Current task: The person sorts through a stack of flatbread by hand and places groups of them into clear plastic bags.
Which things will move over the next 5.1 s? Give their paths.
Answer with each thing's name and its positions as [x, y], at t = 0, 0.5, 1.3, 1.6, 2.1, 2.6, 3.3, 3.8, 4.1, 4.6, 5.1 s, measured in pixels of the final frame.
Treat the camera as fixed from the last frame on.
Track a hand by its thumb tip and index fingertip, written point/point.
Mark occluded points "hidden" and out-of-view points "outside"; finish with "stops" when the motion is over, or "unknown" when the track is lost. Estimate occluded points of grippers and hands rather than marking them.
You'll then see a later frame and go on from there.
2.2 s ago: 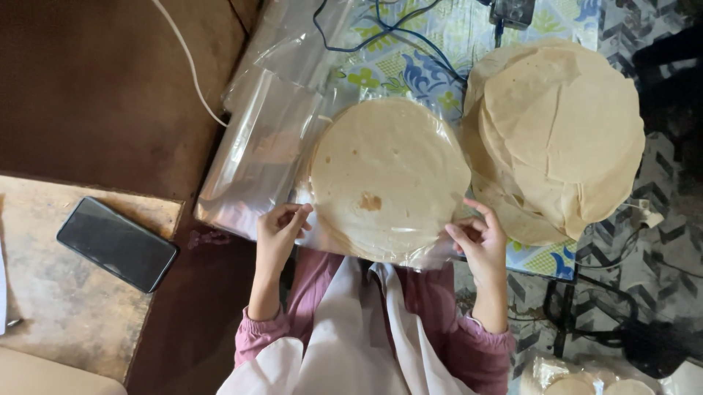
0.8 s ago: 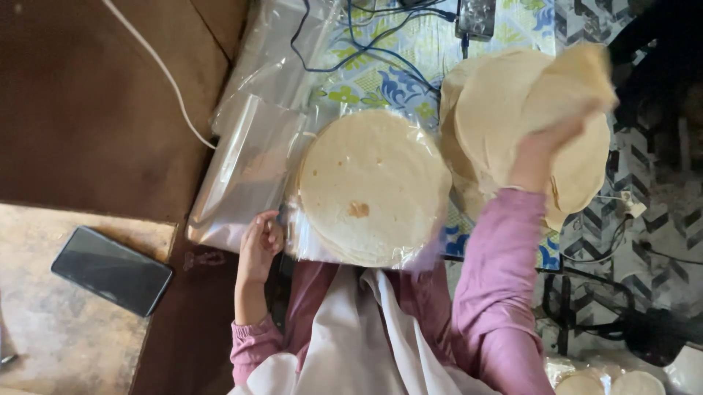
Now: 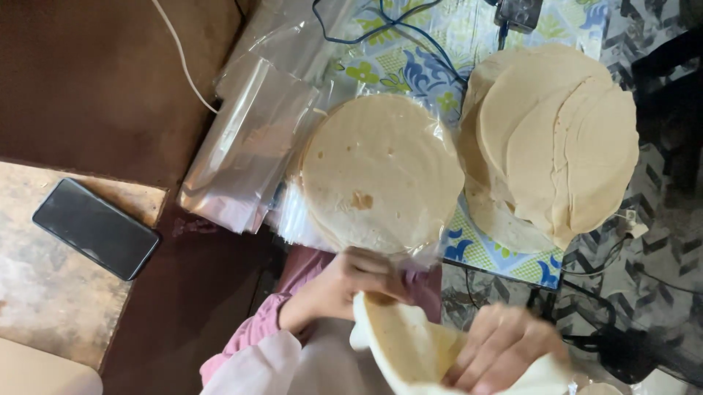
round flatbread with one small brown spot: [423, 349] [393, 182] [380, 159] [379, 172] [383, 174] [383, 165] [389, 163] [379, 156] [381, 155] [389, 153] [388, 161]
left hand: [392, 312]/[403, 288] [337, 154]/[331, 145] [311, 122]/[299, 139] [338, 136]/[323, 112] [368, 139]/[380, 123] [357, 119]/[354, 98] [351, 97]/[339, 112] [347, 100]/[336, 83] [370, 112]/[376, 104] [387, 135]/[375, 93] [378, 160]/[364, 123]
right hand: [536, 385]/[483, 386] [449, 174]/[474, 128] [439, 173]/[456, 133] [430, 194]/[443, 161] [400, 136]/[401, 116] [416, 121]/[431, 99] [453, 98]/[456, 98] [431, 104]/[443, 101] [429, 104]/[422, 97] [400, 132]/[414, 94] [401, 149]/[409, 112]

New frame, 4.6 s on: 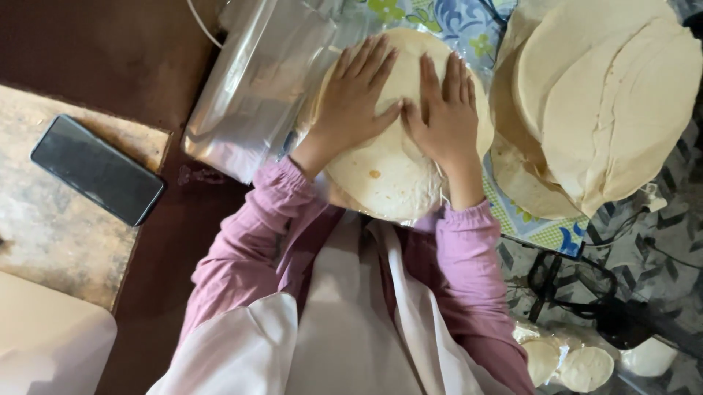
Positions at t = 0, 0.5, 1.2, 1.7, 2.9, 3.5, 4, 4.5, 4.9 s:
round flatbread with one small brown spot: [400, 123] [399, 131] [392, 139] stops
clear plastic sheet: hidden hidden [262, 94] [254, 88] [270, 72] [269, 66] [345, 133] [384, 144] [384, 145]
left hand: [399, 101]/[389, 50] [388, 129]/[374, 86] [250, 113]/[251, 115] [229, 102]/[229, 95] [243, 107]/[214, 95] [227, 79]/[227, 66] [210, 64]/[205, 31] [313, 121]/[301, 107] [307, 132]/[302, 130]
right hand: [414, 98]/[434, 53] [414, 118]/[426, 75] [416, 116]/[422, 78] [308, 118]/[308, 117] [228, 101]/[238, 100] [244, 73]/[244, 87] [442, 78]/[437, 91] [452, 155]/[477, 124] [460, 166]/[472, 143]

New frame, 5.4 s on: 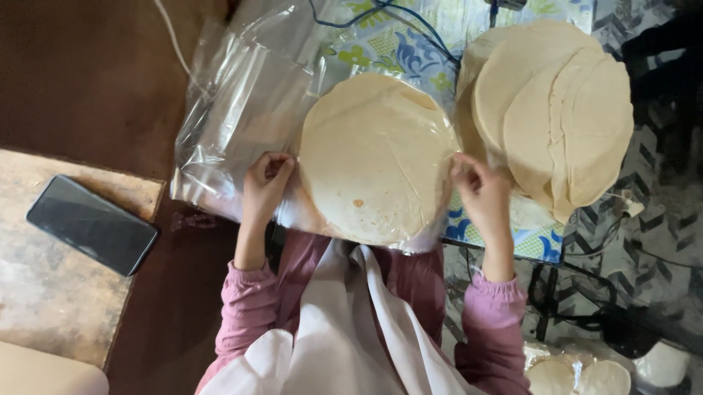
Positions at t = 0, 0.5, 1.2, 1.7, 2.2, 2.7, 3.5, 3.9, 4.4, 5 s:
round flatbread with several brown spots: [589, 132] [589, 132] [596, 114] [620, 104] [616, 153] [617, 207] [355, 172] [362, 162] stops
left hand: [290, 162]/[289, 160] [274, 163]/[279, 159] [270, 161]/[276, 159] [268, 161]/[275, 158] [267, 159]/[272, 156] [284, 157]/[271, 139] [298, 162]/[282, 154] [305, 163]/[284, 160] [301, 174]/[273, 173] [238, 166]/[237, 161]
right hand: [461, 168]/[462, 152] [581, 94]/[619, 78] [594, 90]/[602, 91] [634, 106]/[641, 110] [589, 186]/[593, 180] outside [423, 168]/[416, 151] [435, 168]/[426, 143] [423, 194]/[431, 156] [426, 191]/[430, 164]

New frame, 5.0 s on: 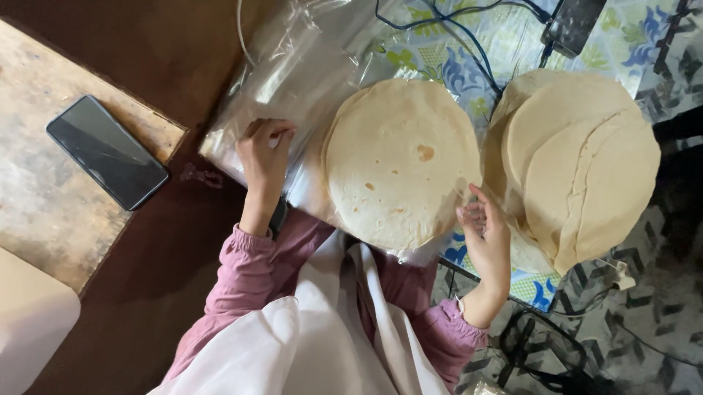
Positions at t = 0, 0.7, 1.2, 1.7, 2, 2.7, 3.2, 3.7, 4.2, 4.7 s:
clear plastic sheet: [283, 104] [323, 146] [362, 158] [315, 154] [339, 154] [363, 121] [397, 150] [412, 156] stops
left hand: [288, 131]/[288, 126] [382, 204]/[376, 165] [237, 97]/[238, 92] [272, 120]/[234, 91] [316, 114]/[315, 121] [280, 34]/outside [369, 125]/[374, 106] [355, 125]/[357, 112] [347, 130]/[338, 124] [346, 126]/[327, 105]
right hand: [458, 211]/[469, 186] [394, 173]/[398, 178] [504, 173]/[504, 194] [494, 175]/[492, 175] [433, 198]/[434, 202] [471, 147]/[472, 138] [492, 166]/[506, 146] [479, 167]/[496, 151] [473, 177]/[506, 146] [487, 176]/[511, 158]

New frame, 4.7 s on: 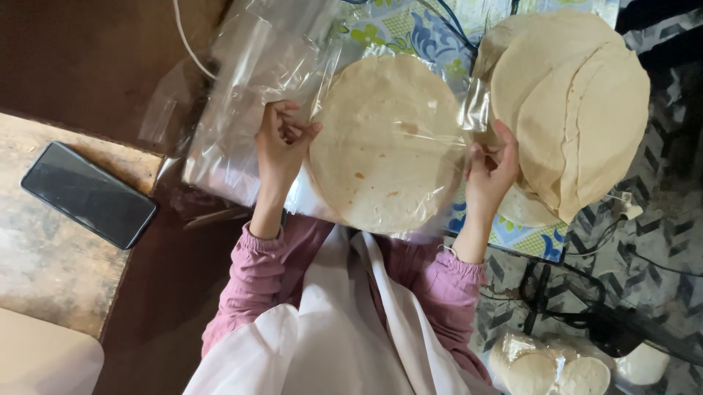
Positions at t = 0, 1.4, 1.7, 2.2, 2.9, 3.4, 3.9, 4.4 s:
left hand: [319, 126]/[296, 108] [317, 166]/[300, 130] [315, 164]/[297, 130] [387, 168]/[380, 127] [403, 185]/[385, 124] stops
right hand: [473, 146]/[494, 123] [467, 193]/[486, 149] [489, 177]/[515, 142] [395, 147]/[395, 115] [551, 96]/[608, 88] [583, 107]/[627, 92] [595, 104]/[625, 88] [596, 104]/[608, 111]

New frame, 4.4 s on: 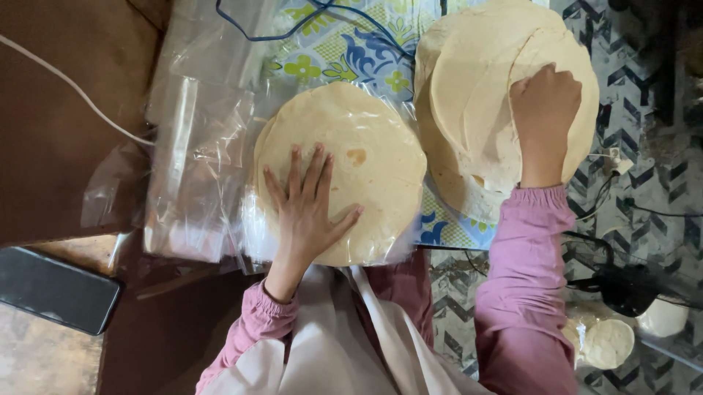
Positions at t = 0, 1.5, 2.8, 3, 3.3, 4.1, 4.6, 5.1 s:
pale thin flatbread: [551, 101] [551, 106] [569, 105] [570, 104] [580, 141] [342, 295] [388, 254] [410, 247]
left hand: [360, 208]/[327, 156] [357, 207]/[325, 157] [355, 208]/[324, 159] [354, 207]/[324, 159] [354, 205]/[323, 158] [312, 245]/[347, 203] [378, 328]/[389, 282] [374, 335]/[397, 323]
right hand: [531, 80]/[545, 84] [528, 117]/[534, 105] [573, 116]/[589, 106] [574, 113]/[572, 103] [612, 155]/[603, 132] [352, 275]/[347, 263] [335, 306]/[323, 272] [347, 272]/[358, 268]

